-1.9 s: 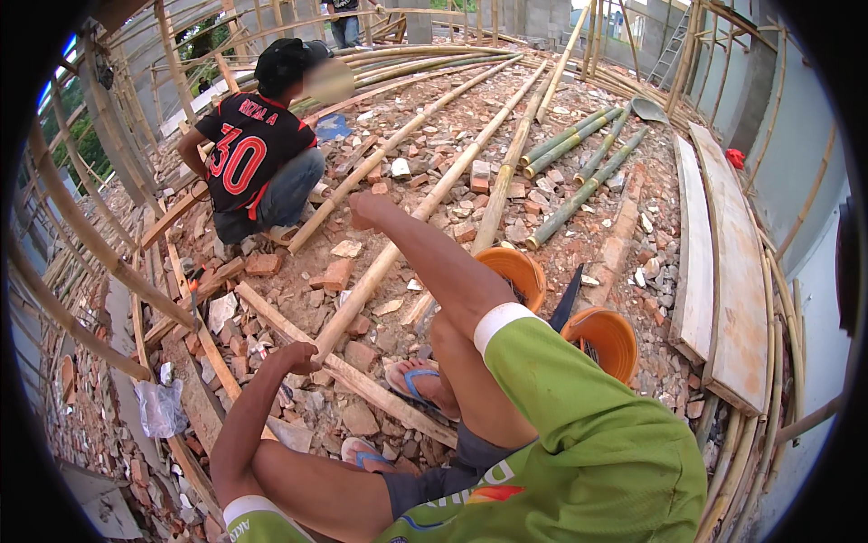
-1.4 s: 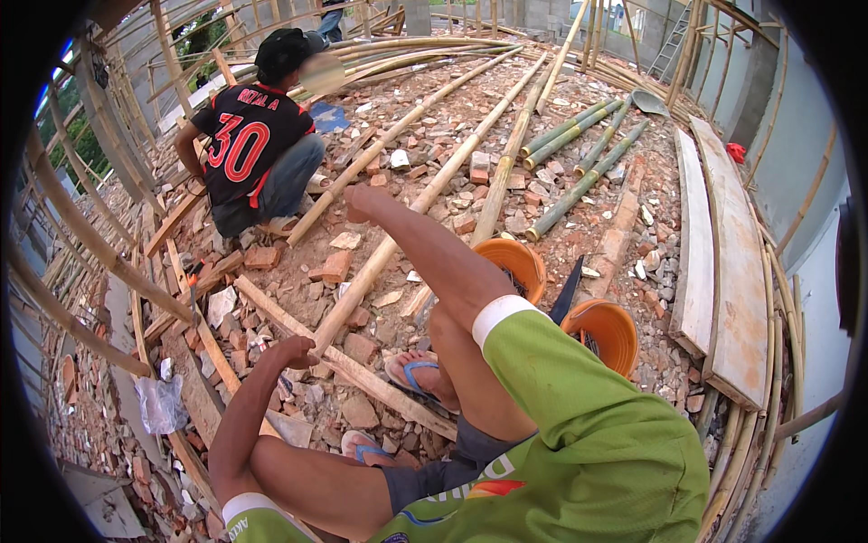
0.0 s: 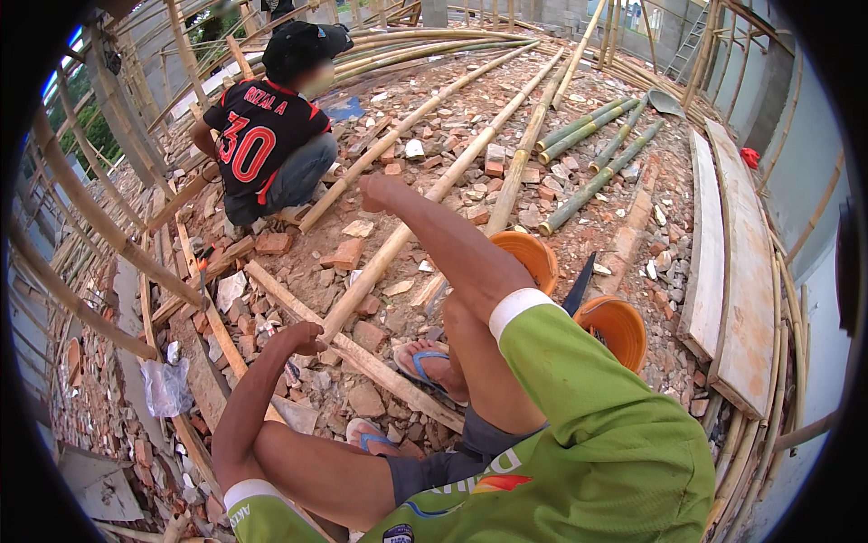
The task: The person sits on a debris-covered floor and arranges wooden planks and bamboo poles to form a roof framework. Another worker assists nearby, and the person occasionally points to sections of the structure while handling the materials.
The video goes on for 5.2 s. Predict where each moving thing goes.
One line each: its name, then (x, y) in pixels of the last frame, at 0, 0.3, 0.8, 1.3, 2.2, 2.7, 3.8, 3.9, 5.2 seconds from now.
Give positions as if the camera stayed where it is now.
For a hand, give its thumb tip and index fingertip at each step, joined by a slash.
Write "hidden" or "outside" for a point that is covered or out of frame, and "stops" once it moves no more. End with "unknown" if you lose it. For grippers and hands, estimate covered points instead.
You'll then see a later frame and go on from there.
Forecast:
left hand: (326, 350)/(319, 334) (325, 350)/(318, 333) (322, 351)/(318, 334) (322, 351)/(319, 333) (317, 364)/(312, 348) (321, 363)/(312, 349) (318, 366)/(311, 350) (317, 367)/(311, 352) (317, 359)/(310, 345)
right hand: (364, 206)/(369, 194) (368, 200)/(368, 191) (362, 208)/(365, 196) (350, 210)/(350, 201) (343, 183)/(366, 144) (341, 187)/(361, 146) (370, 132)/(391, 107) (367, 133)/(388, 107) (360, 241)/(356, 238)

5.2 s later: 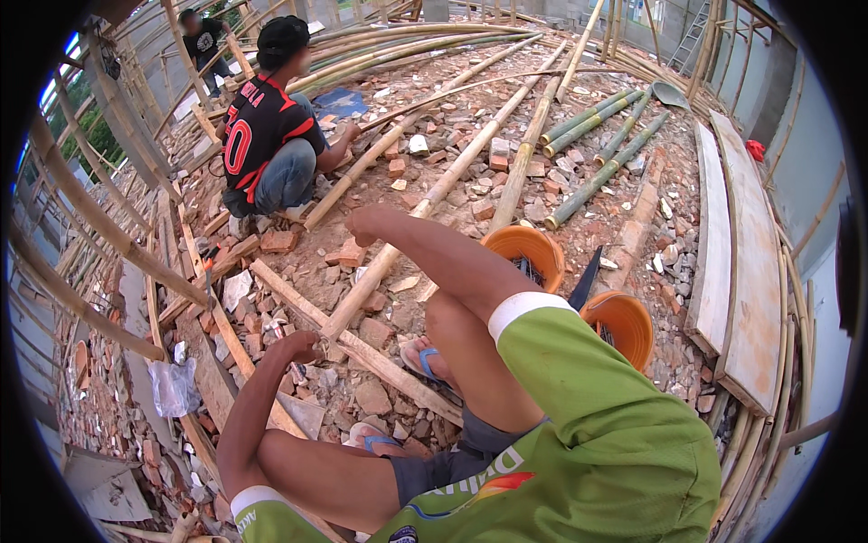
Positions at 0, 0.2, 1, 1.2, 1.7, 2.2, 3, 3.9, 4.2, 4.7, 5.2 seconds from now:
left hand: (324, 356)/(318, 342) (325, 357)/(319, 341) (327, 358)/(322, 343) (327, 356)/(323, 342) (325, 358)/(318, 342) (325, 356)/(318, 341) (326, 353)/(321, 341) (332, 351)/(326, 339) (331, 349)/(325, 337) (331, 354)/(322, 339) (313, 305)/(302, 281)
right hand: (366, 238)/(362, 235) (363, 240)/(358, 235) (368, 242)/(367, 237) (370, 238)/(365, 234) (365, 241)/(364, 237) (367, 241)/(360, 238) (356, 250)/(350, 245) (378, 214)/(379, 180) (357, 196)/(361, 158) (358, 204)/(362, 173) (372, 207)/(373, 184)

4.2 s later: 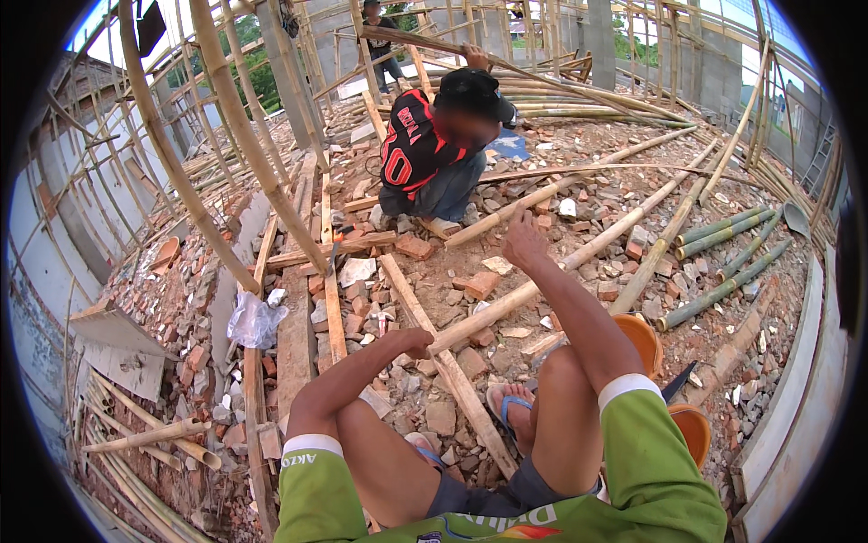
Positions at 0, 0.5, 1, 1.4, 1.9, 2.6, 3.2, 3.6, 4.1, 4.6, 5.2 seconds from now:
long weathered brown wooden plank: (522, 72) (522, 72) (522, 72) (522, 72) (581, 189) (518, 228) (521, 277) (558, 232) (564, 261) (554, 262) (536, 272)
left hand: (424, 360)/(423, 348) (422, 364)/(419, 348) (429, 316)/(427, 291) (426, 174)/(385, 158) (468, 238)/(444, 217) (416, 303)/(394, 286) (452, 388)/(431, 363) (447, 374)/(426, 348) (458, 415)/(440, 389) (442, 396)/(440, 380) (437, 388)/(430, 391)
right hand: (507, 238)/(521, 205) (505, 244)/(517, 218) (515, 252)/(522, 231) (517, 270)/(515, 263) (520, 342)/(524, 335) (494, 373)/(492, 365) (526, 319)/(514, 330) (537, 287)/(520, 295) (528, 306)/(522, 308) (512, 299)/(511, 309) (496, 302)/(504, 312)

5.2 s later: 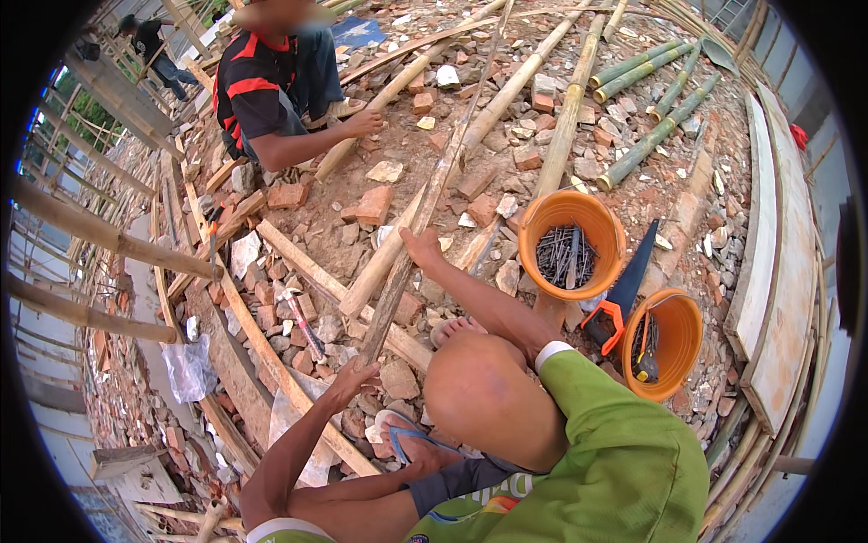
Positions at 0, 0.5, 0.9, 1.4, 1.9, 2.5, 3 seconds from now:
long weathered brown wooden plank: (431, 194) (464, 206) (462, 214) (474, 177) (481, 163) (446, 67) (437, 49)
left hand: (378, 365)/(375, 363) (434, 388)/(400, 380) (428, 364)/(418, 370) (427, 345)/(418, 353) (419, 341)/(414, 351) (293, 488)/(249, 272) (277, 428)/(228, 175)
right hand: (401, 228)/(416, 232) (454, 235)/(443, 239) (454, 236)/(451, 232) (453, 232)/(451, 227) (454, 227)/(443, 231) (454, 54)/(414, 59) (479, 9)/(388, 32)

